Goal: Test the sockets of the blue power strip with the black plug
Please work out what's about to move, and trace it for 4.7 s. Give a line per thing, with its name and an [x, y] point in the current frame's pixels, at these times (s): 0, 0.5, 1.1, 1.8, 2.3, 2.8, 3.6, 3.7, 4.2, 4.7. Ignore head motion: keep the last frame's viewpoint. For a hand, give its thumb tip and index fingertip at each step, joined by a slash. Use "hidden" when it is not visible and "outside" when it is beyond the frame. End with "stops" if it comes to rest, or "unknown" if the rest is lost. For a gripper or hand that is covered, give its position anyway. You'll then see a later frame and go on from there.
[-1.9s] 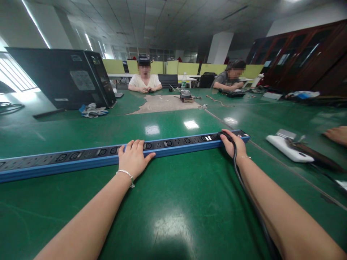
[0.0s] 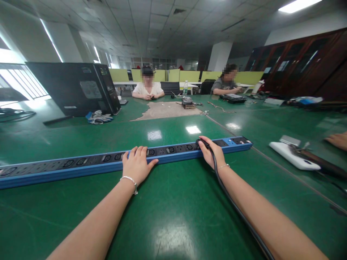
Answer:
black plug with cable: [201, 142] [200, 147] [198, 151] [198, 154] [200, 156] [198, 155] [138, 156] [140, 156] [150, 158] [151, 159]
left hand: [156, 159]/[147, 148] [154, 159]/[147, 149] [148, 167]/[143, 154] [197, 163]/[196, 144] [198, 156]/[199, 151] [197, 156]/[198, 150] [144, 156]/[140, 151] [145, 158]/[143, 152] [154, 159]/[151, 152] [154, 160]/[153, 152]
right hand: [200, 143]/[199, 138] [198, 147]/[196, 141] [199, 155]/[195, 146] [205, 147]/[203, 149] [208, 148]/[204, 148] [209, 148]/[203, 148] [208, 149]/[204, 148] [209, 148]/[204, 148] [209, 149]/[204, 148] [184, 167]/[178, 156]

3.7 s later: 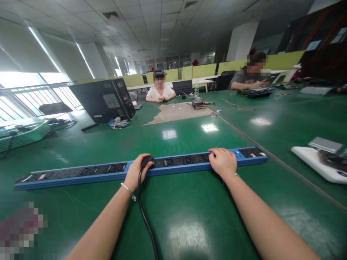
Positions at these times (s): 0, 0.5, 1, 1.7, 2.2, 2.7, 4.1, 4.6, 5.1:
black plug with cable: [147, 160] [155, 162] [156, 163] [157, 163] [161, 163] [161, 163] [127, 165] [130, 166] [130, 166]
left hand: [151, 162]/[150, 157] [158, 163]/[157, 157] [159, 164]/[158, 157] [161, 163]/[159, 157] [163, 165]/[163, 159] [163, 165]/[163, 158] [131, 166]/[133, 161] [133, 168]/[134, 161] [133, 168]/[134, 161]
right hand: [213, 153]/[209, 152] [213, 154]/[209, 152] [186, 171]/[181, 160] [185, 173]/[177, 162] [187, 170]/[188, 156] [184, 168]/[186, 156] [185, 163]/[186, 155] [185, 163]/[186, 155] [180, 169]/[177, 159]

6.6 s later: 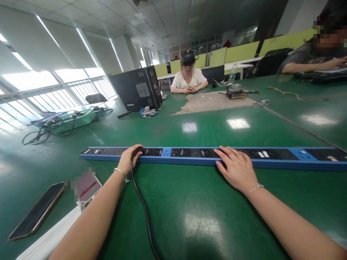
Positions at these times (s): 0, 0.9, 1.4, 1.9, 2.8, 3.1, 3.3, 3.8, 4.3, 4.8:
black plug with cable: [138, 150] [137, 151] [139, 150] [138, 150] [162, 148] [163, 150] stops
left hand: [141, 151]/[141, 147] [133, 149]/[138, 144] [140, 153]/[140, 152] [141, 151]/[138, 154] [161, 148]/[159, 152] unknown

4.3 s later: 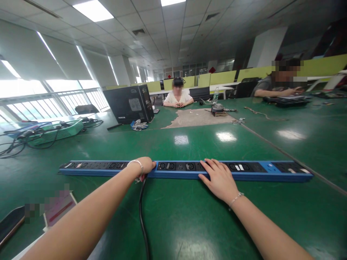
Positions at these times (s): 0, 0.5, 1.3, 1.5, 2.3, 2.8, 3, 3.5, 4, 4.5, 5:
black plug with cable: [152, 165] [152, 165] [151, 164] [151, 154] [169, 162] [181, 168] [181, 167] [174, 168] stops

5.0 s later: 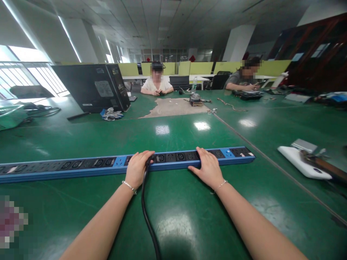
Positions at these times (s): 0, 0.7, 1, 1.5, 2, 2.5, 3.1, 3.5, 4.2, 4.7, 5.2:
black plug with cable: [150, 159] [190, 152] [190, 152] [193, 155] [193, 160] [195, 160] [192, 156] [194, 153] [225, 149] [223, 152] [223, 153]
left hand: [148, 156]/[150, 149] [193, 154]/[193, 147] [192, 154]/[193, 147] [192, 156]/[193, 151] [188, 163]/[190, 147] [181, 166]/[179, 152] stops
right hand: [191, 165]/[197, 147] [201, 166]/[195, 150] [202, 166]/[194, 150] [201, 164]/[194, 149] [192, 163]/[190, 149] [192, 161]/[187, 153] [189, 157]/[190, 147] [191, 154]/[191, 146] [223, 150]/[220, 146] [219, 152]/[217, 148] [219, 153]/[218, 147]

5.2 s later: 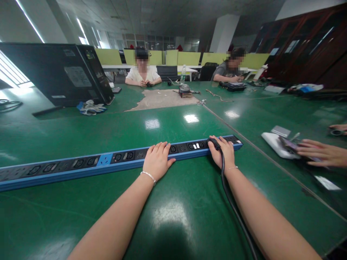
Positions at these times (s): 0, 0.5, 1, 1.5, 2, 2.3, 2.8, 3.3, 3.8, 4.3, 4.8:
black plug with cable: [214, 142] [233, 134] [226, 137] [221, 140] [221, 141] [226, 138] [215, 140] [213, 140] stops
right hand: [209, 142]/[209, 137] [234, 136]/[231, 130] unknown

